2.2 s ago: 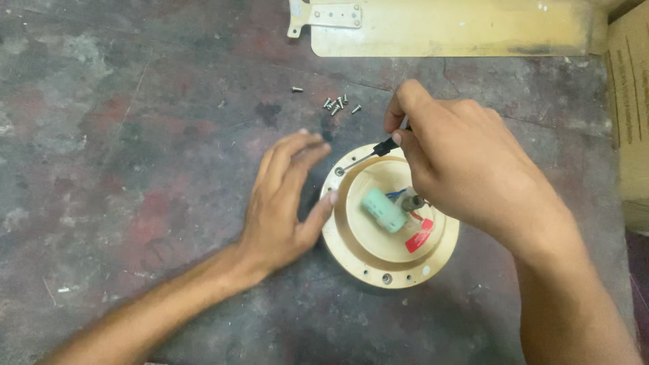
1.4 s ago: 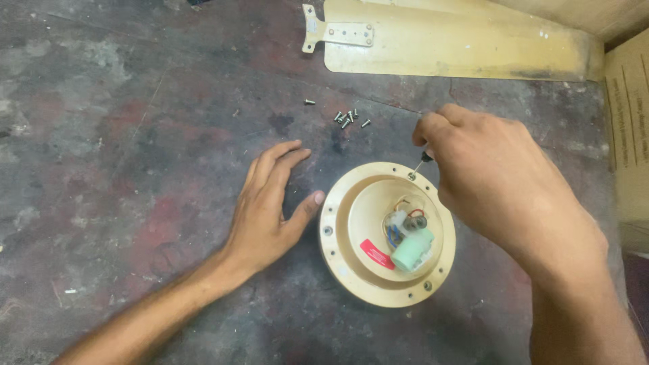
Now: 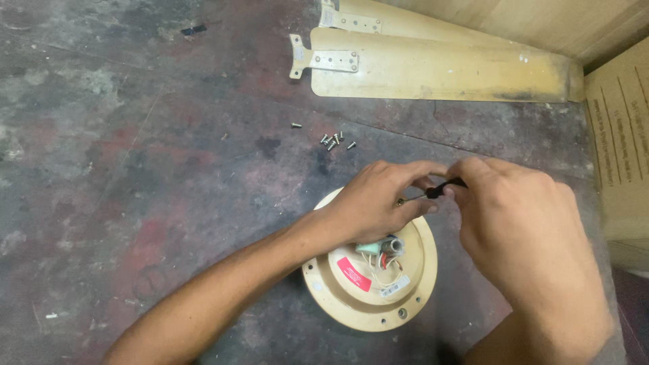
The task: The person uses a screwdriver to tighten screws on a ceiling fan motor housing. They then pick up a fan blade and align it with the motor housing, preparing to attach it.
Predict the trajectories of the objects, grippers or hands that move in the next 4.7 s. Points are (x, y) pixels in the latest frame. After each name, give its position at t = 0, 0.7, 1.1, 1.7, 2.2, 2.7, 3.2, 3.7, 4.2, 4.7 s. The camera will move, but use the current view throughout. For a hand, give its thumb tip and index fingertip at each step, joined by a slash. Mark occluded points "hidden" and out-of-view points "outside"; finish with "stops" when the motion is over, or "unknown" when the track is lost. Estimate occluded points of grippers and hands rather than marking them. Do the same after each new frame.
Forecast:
round cream fan motor housing: (369, 259) (369, 259) (374, 262) (377, 268) (378, 265) (383, 272) (384, 275) (382, 271) stops
black-handled screwdriver: (434, 192) (433, 200) (432, 189) (429, 193) (422, 187) (413, 189) (421, 187) (420, 180) (454, 188) (450, 190)
small metal screw: (401, 202) hidden hidden hidden (374, 196) (385, 202) (392, 207) (407, 205) (423, 218) (420, 219)
left hand: (431, 208)/(443, 174) (438, 216)/(436, 195) (441, 214)/(448, 173) (424, 213)/(427, 161) (408, 267)/(384, 245) (401, 277)/(406, 254) (401, 298)/(418, 257) (355, 203)/(360, 195) (354, 201)/(368, 188) (358, 197)/(364, 181)
right hand: (458, 188)/(462, 182) (444, 177)/(484, 195) (451, 173)/(475, 164) (446, 172)/(475, 179) (440, 186)/(439, 172) (445, 192)/(419, 180) (449, 182)/(429, 168) (440, 172)/(417, 154) (478, 177)/(457, 156) (482, 182)/(442, 165)

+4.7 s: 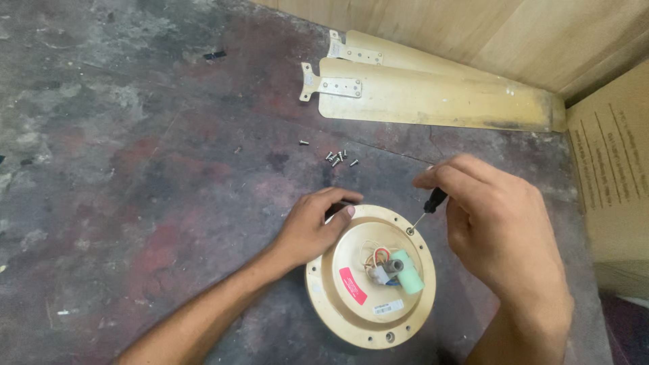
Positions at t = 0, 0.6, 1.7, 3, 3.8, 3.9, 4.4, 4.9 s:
black-handled screwdriver: (433, 203) (430, 211) (423, 203) (445, 191) (445, 182) (444, 175) (375, 97) (369, 94)
small metal screw: (410, 231) (413, 241) (401, 229) (398, 224) (399, 221) (353, 173) stops
left hand: (353, 210)/(359, 196) (400, 194)/(429, 195) (413, 226)/(435, 217) (442, 204)/(454, 200) (447, 201)/(461, 180) (451, 195)/(447, 182) (393, 88)/(392, 93) (388, 77)/(390, 83)
right hand: (461, 196)/(425, 180) (454, 200)/(419, 188) (442, 206)/(419, 184) (463, 189)/(444, 175) (456, 180)/(451, 161) (458, 173)/(461, 151) (410, 221)/(407, 203) (405, 224)/(408, 224)

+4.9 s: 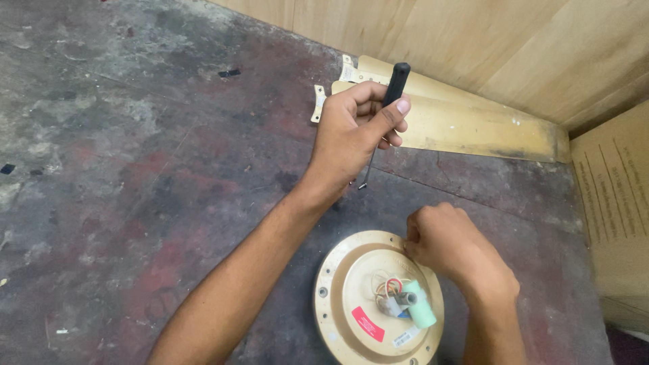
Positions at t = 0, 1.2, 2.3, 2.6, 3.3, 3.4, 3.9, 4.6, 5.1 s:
black-handled screwdriver: (385, 117) (372, 108) (366, 110) (368, 112) (370, 106) (373, 105) (388, 107) (306, 155) (301, 185)
left hand: (405, 102)/(407, 107) (393, 93)/(393, 100) (388, 106)/(396, 106) (385, 106)/(394, 112) (384, 99)/(396, 109) (384, 98)/(396, 109) (399, 101)/(411, 114) (318, 156)/(319, 162) (317, 184)/(311, 175)
right hand: (412, 244)/(415, 245) (419, 223)/(414, 214) (378, 245)/(388, 233) (378, 240)/(386, 230) (375, 236)/(384, 229) (375, 233)/(385, 228) (379, 238)/(380, 222) (406, 188)/(399, 199) (393, 193)/(391, 203)

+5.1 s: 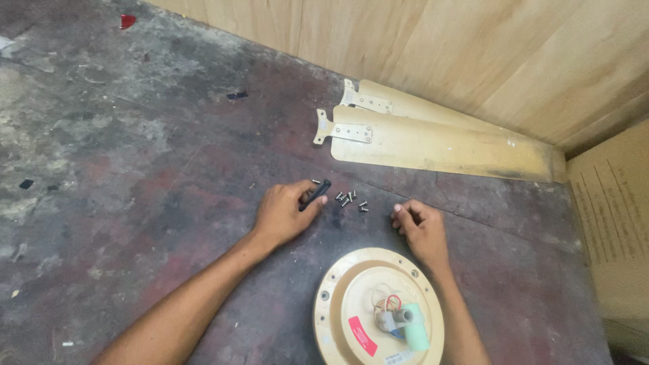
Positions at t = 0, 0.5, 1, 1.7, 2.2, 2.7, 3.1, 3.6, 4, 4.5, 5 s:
round cream fan motor housing: (378, 316) (378, 316) (378, 316) (386, 310) (388, 316) (346, 286) (326, 268) (323, 272) (317, 266) stops
black-handled screwdriver: (307, 201) (322, 211) (323, 210) (311, 220) (311, 226) (239, 189) (248, 191) stops
cream fan blade with bracket: (443, 146) (443, 146) (443, 146) (443, 146) (443, 146) (443, 146) (443, 146) (443, 146) (443, 146) (444, 150) (454, 164)
left hand: (322, 199)/(317, 191) (327, 212)/(320, 205) (323, 201)/(320, 198) (333, 307)/(327, 263) (296, 241)/(294, 231) (228, 202)/(228, 193) (240, 213)/(237, 202) (242, 208)/(238, 196) (269, 221)/(274, 200) (324, 127)/(318, 122) (351, 147)/(354, 154)
right hand: (396, 208)/(394, 218) (395, 208)/(394, 218) (395, 208)/(393, 218) (418, 264)/(397, 242) (427, 280)/(415, 262) (392, 255)/(385, 238) (379, 251)/(373, 228) (379, 253)/(372, 230) (377, 249)/(371, 232) (376, 255)/(372, 237) (376, 257)/(372, 240)

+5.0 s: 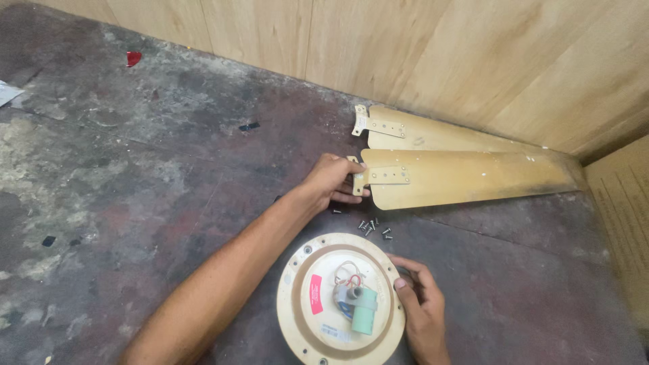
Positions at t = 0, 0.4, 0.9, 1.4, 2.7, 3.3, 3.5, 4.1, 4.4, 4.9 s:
round cream fan motor housing: (341, 301) (343, 309) (344, 320) (344, 320) (339, 296) (337, 303) stops
cream fan blade with bracket: (471, 176) (487, 181) (507, 201) (527, 266) (455, 188) (440, 204) stops
small metal screw: (387, 237) (387, 237) (387, 237) (387, 237) (387, 237) (383, 236) (384, 234) (391, 279) stops
left hand: (362, 168)/(365, 174) (387, 171)/(394, 179) (379, 208)/(393, 223) (412, 312)/(405, 329) (356, 298)/(358, 263) stops
right hand: (398, 280)/(392, 262) (398, 281)/(393, 262) (424, 273)/(410, 254) (515, 275)/(505, 242) (421, 194)/(411, 207) (382, 241)/(382, 229) (384, 238)/(385, 228) (401, 279)/(395, 266) stops

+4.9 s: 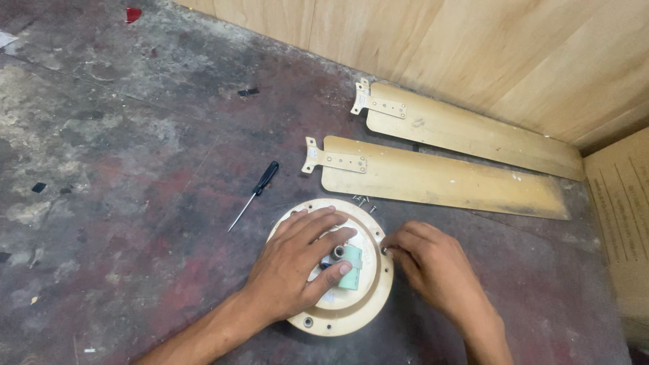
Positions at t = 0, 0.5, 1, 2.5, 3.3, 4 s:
left hand: (347, 268)/(350, 232) (348, 267)/(351, 234) (348, 266)/(350, 233) (347, 268)/(351, 235) (347, 267)/(349, 233) (268, 194)/(255, 177)
right hand: (394, 254)/(389, 244) (389, 255)/(389, 246) (401, 257)/(395, 245) (389, 256)/(398, 248) (389, 257)/(392, 247) (400, 245)/(408, 244)

